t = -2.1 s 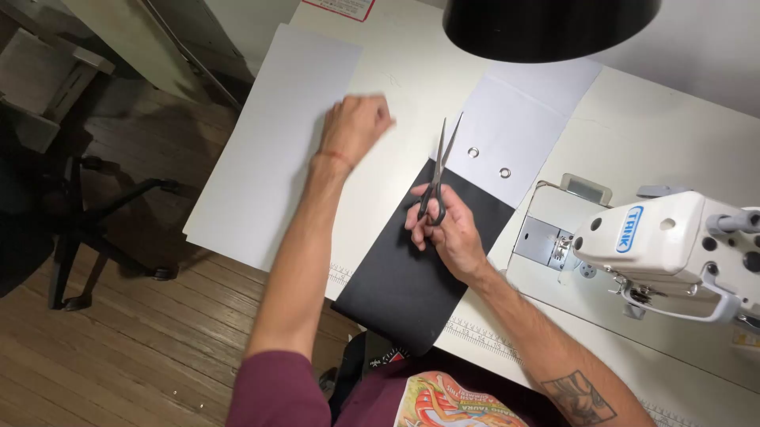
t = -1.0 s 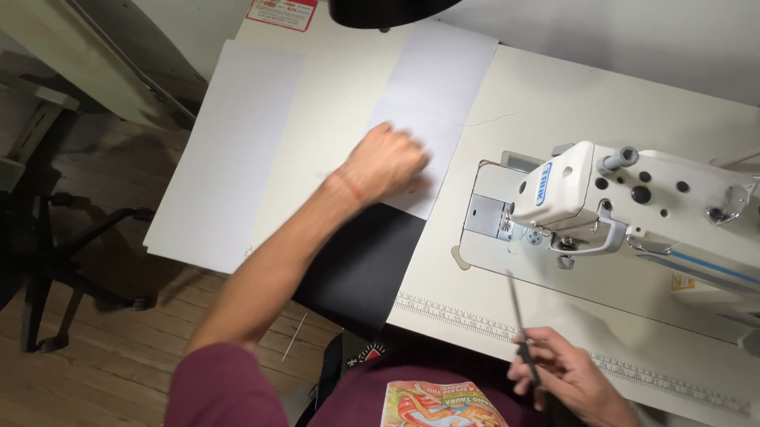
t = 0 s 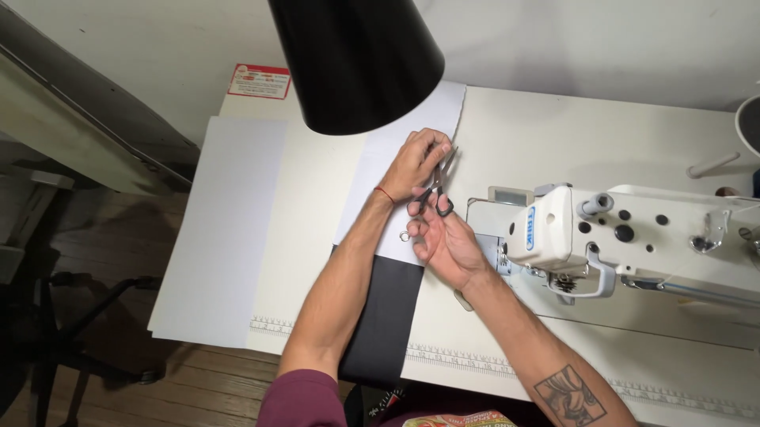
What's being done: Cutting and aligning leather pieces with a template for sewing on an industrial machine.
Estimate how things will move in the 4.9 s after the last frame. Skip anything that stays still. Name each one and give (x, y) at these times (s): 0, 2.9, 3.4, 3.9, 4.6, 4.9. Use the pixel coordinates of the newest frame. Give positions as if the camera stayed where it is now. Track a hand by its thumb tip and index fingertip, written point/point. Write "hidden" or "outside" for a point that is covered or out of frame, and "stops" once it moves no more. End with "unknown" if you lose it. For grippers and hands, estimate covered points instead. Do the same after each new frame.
black-handled scissors: (438, 184) (604, 341) stops
black and white leather strip with eyelets: (394, 249) (394, 249) (394, 249) (394, 249) (443, 355) outside
right hand: (442, 195)/(413, 189) outside unknown

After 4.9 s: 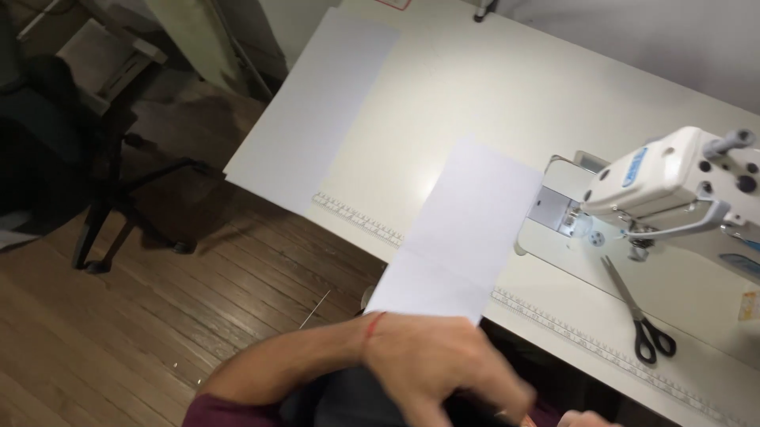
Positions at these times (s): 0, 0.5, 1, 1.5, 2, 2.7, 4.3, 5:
black and white leather strip with eyelets: (433, 291) outside (86, 383) (153, 279) (204, 247) (279, 252) (311, 254) (245, 303)
plain white rectangular panel: (311, 113) (311, 113) (257, 203) (251, 397) (220, 343) (285, 332) (296, 325) (297, 211)
left hand: outside outside outside (129, 385)/(108, 381) (140, 408)/(99, 384) (185, 392)/(171, 362) (163, 377)/(185, 348) (277, 73)/(318, 64)

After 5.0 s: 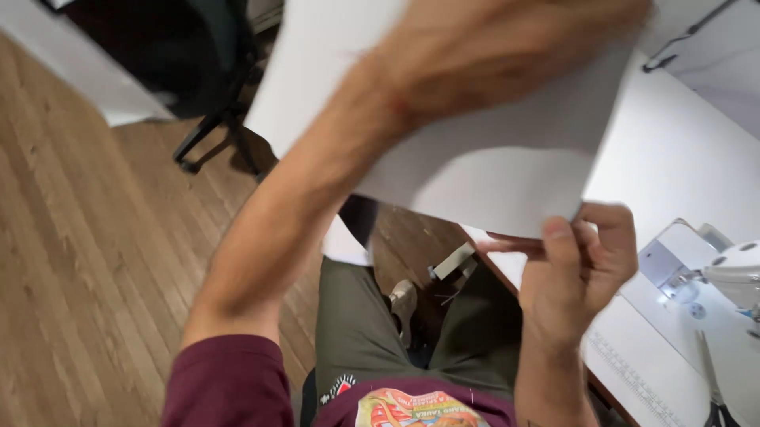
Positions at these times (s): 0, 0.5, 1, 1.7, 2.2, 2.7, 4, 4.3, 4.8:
black and white leather strip with eyelets: (354, 228) (461, 108) (465, 120) (481, 118) (485, 118) (481, 116) (492, 116) stops
plain white rectangular panel: (463, 160) (519, 202) (523, 208) (536, 201) (532, 196) (531, 194) (552, 200) stops
left hand: (575, 28)/(611, 31) (642, 284)/(652, 284) (650, 282)/(646, 278) (653, 271)/(655, 271) (649, 269)/(649, 268) (647, 268)/(647, 267) (631, 325)/(668, 281) stops
right hand: (552, 221)/(569, 224) (585, 344)/(580, 347) (595, 353)/(609, 337) (607, 343)/(613, 326) (609, 340)/(613, 323) (609, 339)/(614, 323) outside outside outside

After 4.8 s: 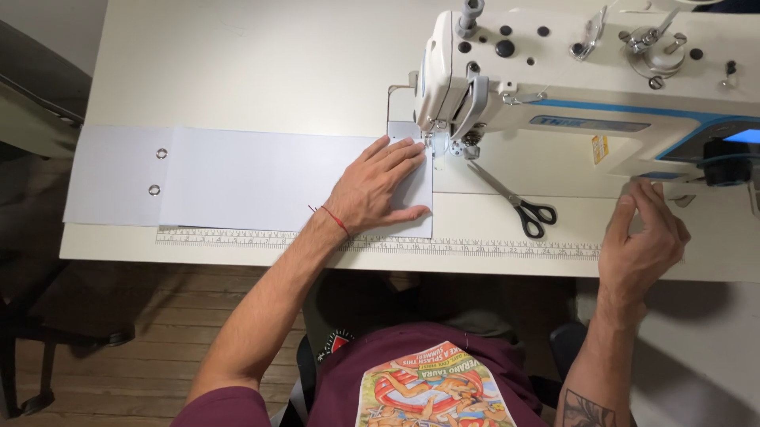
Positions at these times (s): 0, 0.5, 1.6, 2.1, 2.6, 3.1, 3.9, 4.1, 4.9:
black and white leather strip with eyelets: (137, 176) (136, 174) (151, 153) (156, 137) (159, 124) (163, 117) (167, 94) (167, 90) (164, 84)
plain white rectangular panel: (285, 180) (284, 178) (288, 159) (292, 142) (293, 128) (296, 121) (300, 100) (300, 95) (297, 85)
left hand: (429, 213)/(424, 155) (430, 212)/(423, 155) (427, 223)/(429, 144) (426, 209)/(426, 136) (428, 194)/(424, 129) (426, 181)/(426, 122) (426, 163)/(436, 97) (427, 158)/(436, 93) (420, 142)/(426, 82)
right hand: (629, 199)/(630, 184) (580, 202)/(593, 191) (433, 238)/(428, 226) (435, 219)/(430, 210) (433, 203)/(431, 195) (436, 192)/(433, 180) (439, 185)/(436, 162) (439, 181)/(434, 160) (632, 210)/(658, 188)

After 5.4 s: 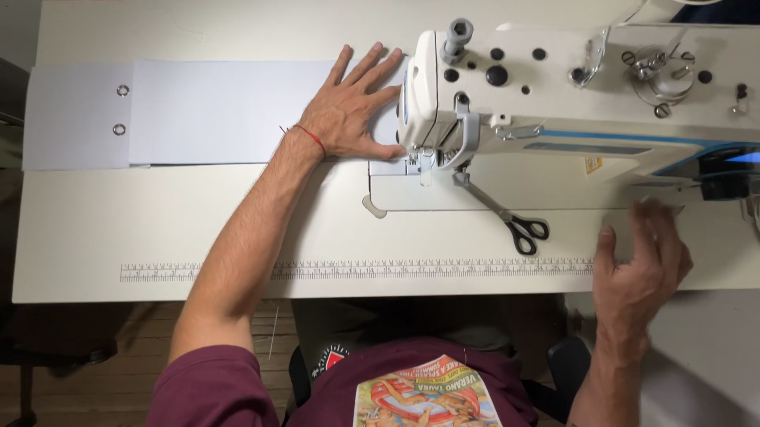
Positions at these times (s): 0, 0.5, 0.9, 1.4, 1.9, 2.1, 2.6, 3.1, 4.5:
black-handled scissors: (508, 219) (512, 225) (521, 244) (490, 257) (325, 241) (316, 233) (264, 263) (255, 221) (361, 221)
black and white leather strip with eyelets: (100, 114) (91, 121) (66, 164) (128, 400) (187, 375) (207, 366) (253, 346) (253, 346) (268, 321)
plain white rectangular panel: (259, 110) (247, 112) (220, 137) (249, 251) (244, 265) (244, 265) (244, 265) (244, 265) (284, 243)
left hand: (405, 156)/(406, 88) (403, 155)/(406, 81) (382, 144)/(377, 77) (285, 139)/(253, 85) (270, 140)/(270, 137) (264, 205)/(267, 178) (230, 191)/(232, 187) (194, 114)/(188, 109) (255, 190)/(245, 189)
right hand: (609, 227)/(637, 203) (528, 249)/(522, 230) (551, 264)/(535, 232) (489, 279)/(490, 269) (321, 264)/(324, 275) (320, 258)/(319, 276) (294, 274)/(298, 299) (266, 231)/(275, 257) (372, 234)/(376, 263)

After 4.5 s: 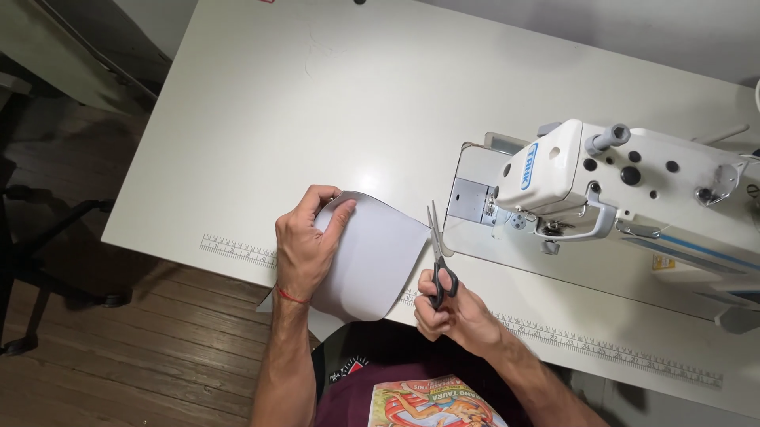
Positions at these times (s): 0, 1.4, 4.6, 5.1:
black-handled scissors: (439, 259) (563, 286) hidden hidden
black and white leather strip with eyelets: (323, 325) (334, 411) (313, 240) (308, 230)
plain white rectangular panel: (370, 261) outside hidden hidden
left hand: (351, 203)/(340, 199) (364, 293)/(351, 269) (278, 207)/(228, 174) (508, 322)/(516, 285)
right hand: (444, 272)/(436, 299) (518, 338)/(532, 291) unknown

